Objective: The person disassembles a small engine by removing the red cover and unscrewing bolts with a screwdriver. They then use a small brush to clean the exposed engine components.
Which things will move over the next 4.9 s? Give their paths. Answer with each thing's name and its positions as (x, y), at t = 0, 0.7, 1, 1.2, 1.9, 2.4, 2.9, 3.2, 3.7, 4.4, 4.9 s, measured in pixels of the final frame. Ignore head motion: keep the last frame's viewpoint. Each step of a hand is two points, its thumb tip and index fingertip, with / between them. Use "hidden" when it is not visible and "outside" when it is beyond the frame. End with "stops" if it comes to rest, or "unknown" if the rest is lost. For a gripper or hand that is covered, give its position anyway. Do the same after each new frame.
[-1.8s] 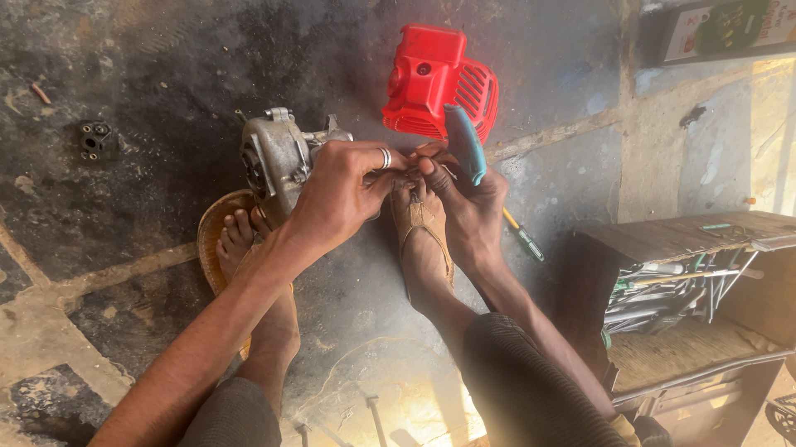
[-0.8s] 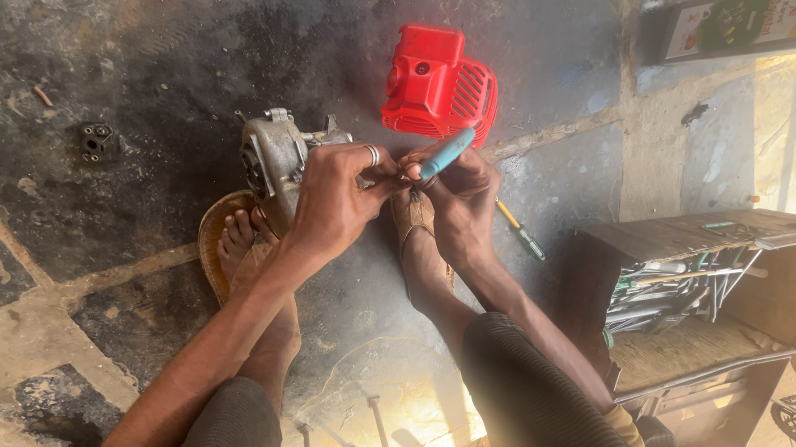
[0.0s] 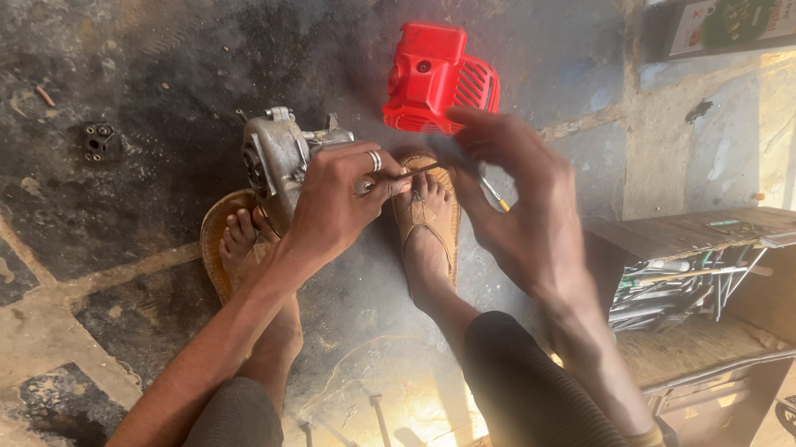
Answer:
T-handle wrench with light blue grip: (445, 159) (449, 156) (449, 162) (456, 169) (456, 170) (458, 162) (455, 160) (453, 164) (450, 164) (452, 163) (451, 156)
left hand: (406, 183)/(405, 174) (402, 184)/(408, 175) (398, 186)/(404, 175) (400, 189)/(406, 175) (399, 188)/(404, 176) (401, 186)/(405, 174) (400, 186)/(403, 175) (397, 185)/(403, 175) (399, 187)/(403, 175) (398, 187)/(402, 174) (388, 186)/(419, 162)
right hand: (458, 179)/(456, 120) (463, 175)/(457, 167) (466, 179)/(471, 133) (455, 179)/(447, 170) (481, 153)/(489, 129) (472, 177)/(479, 131) (477, 175)/(474, 138) (502, 137)/(497, 134) (480, 163)/(481, 133) (462, 186)/(472, 130) (467, 173)/(454, 175)

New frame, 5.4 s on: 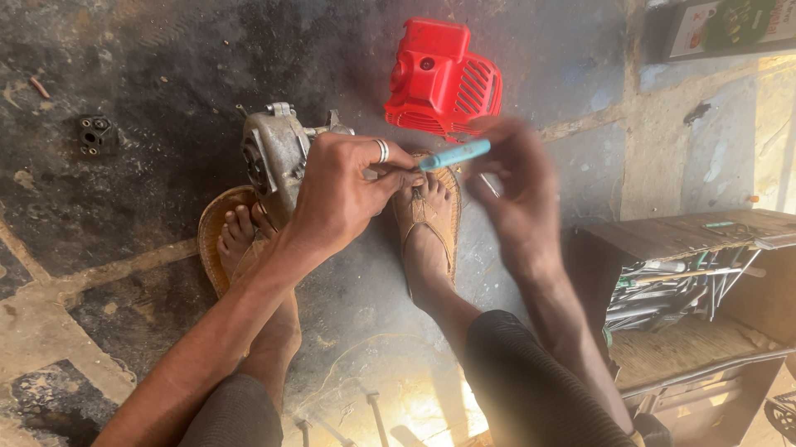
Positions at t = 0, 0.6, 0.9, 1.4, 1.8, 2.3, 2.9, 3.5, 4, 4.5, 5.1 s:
T-handle wrench with light blue grip: (450, 156) (458, 145) (460, 146) (470, 140) (476, 156) (453, 150) (457, 143) (446, 156) (426, 162) (432, 162) (435, 171)
left hand: (415, 174)/(418, 159) (398, 180)/(420, 164) (398, 176)/(420, 157) (390, 174)/(420, 157) (389, 177)/(415, 161) (412, 180)/(401, 168) (403, 178)/(400, 165) (398, 186)/(407, 161) (375, 186)/(385, 172) (365, 167)/(369, 158) (365, 168)/(359, 158)
right hand: (465, 180)/(471, 131) (423, 166)/(430, 153) (427, 173)/(427, 153) (432, 169)/(432, 157) (432, 173)/(439, 161) (417, 174)/(425, 155) (415, 172)/(420, 166) (425, 175)/(433, 164) (413, 183)/(421, 170) (421, 176)/(425, 164) (401, 191)/(411, 183)

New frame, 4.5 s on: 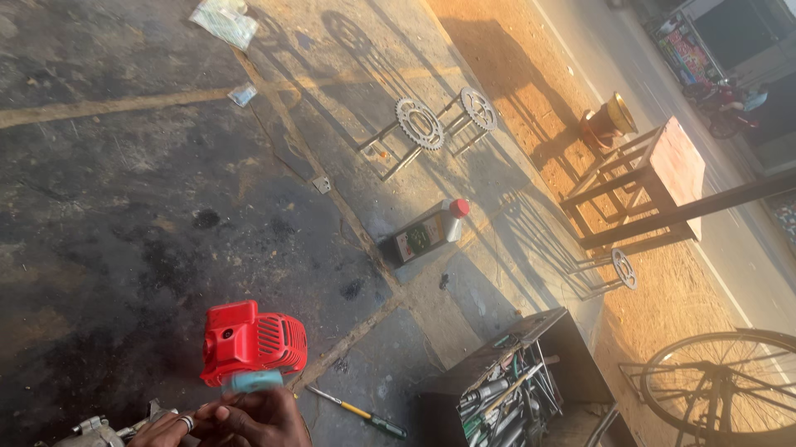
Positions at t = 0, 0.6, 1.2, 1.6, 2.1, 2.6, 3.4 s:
T-handle wrench with light blue grip: (252, 381) (236, 395) (295, 352) (307, 348) (282, 364) (410, 321) (394, 327)
dark brown metal muffler: hidden (176, 444) outside (192, 443) (253, 420) (381, 329) (364, 333)
left hand: (199, 421)/(201, 409) (192, 424)/(181, 419) outside/(196, 410) outside/(194, 403) outside/(238, 383) outside outside
right hand: (224, 407)/(225, 395) (212, 431)/(219, 419) (264, 390)/(265, 375) (294, 382)/(287, 374) (274, 407)/(266, 377) (389, 326)/(391, 320) (369, 331)/(377, 331)

